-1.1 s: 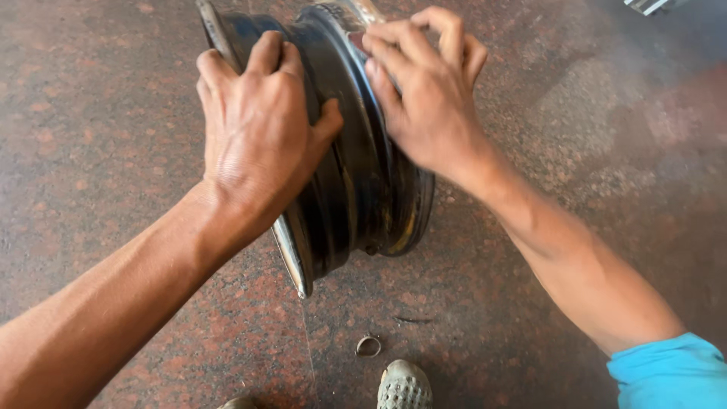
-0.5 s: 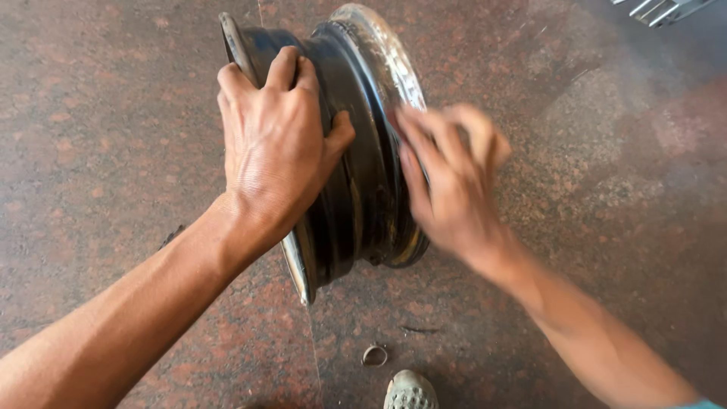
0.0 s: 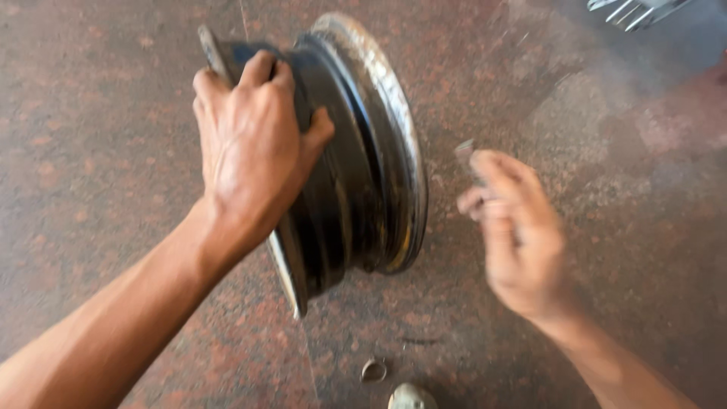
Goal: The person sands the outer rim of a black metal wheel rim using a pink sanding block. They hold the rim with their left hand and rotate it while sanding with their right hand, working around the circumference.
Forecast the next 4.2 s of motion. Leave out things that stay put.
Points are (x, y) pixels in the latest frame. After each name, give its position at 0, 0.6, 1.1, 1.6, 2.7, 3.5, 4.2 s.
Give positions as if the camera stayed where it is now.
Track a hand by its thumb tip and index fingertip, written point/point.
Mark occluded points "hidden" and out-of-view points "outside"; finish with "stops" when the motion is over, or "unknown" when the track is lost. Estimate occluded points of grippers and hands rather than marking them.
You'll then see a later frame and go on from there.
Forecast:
pink and blue sanding block: (467, 156) (396, 152) (392, 140) (409, 173) (405, 124) (416, 171) (407, 142)
left hand: (317, 119)/(278, 74) (315, 104)/(279, 86) (309, 106)/(276, 87) (306, 107)/(276, 80) (317, 117)/(282, 85) (315, 130)/(283, 80) (315, 111)/(285, 70)
right hand: (497, 210)/(481, 173) (408, 180)/(402, 147) (408, 166)/(397, 136) (422, 201)/(408, 165) (432, 157)/(409, 125) (431, 194)/(411, 168) (431, 161)/(411, 140)

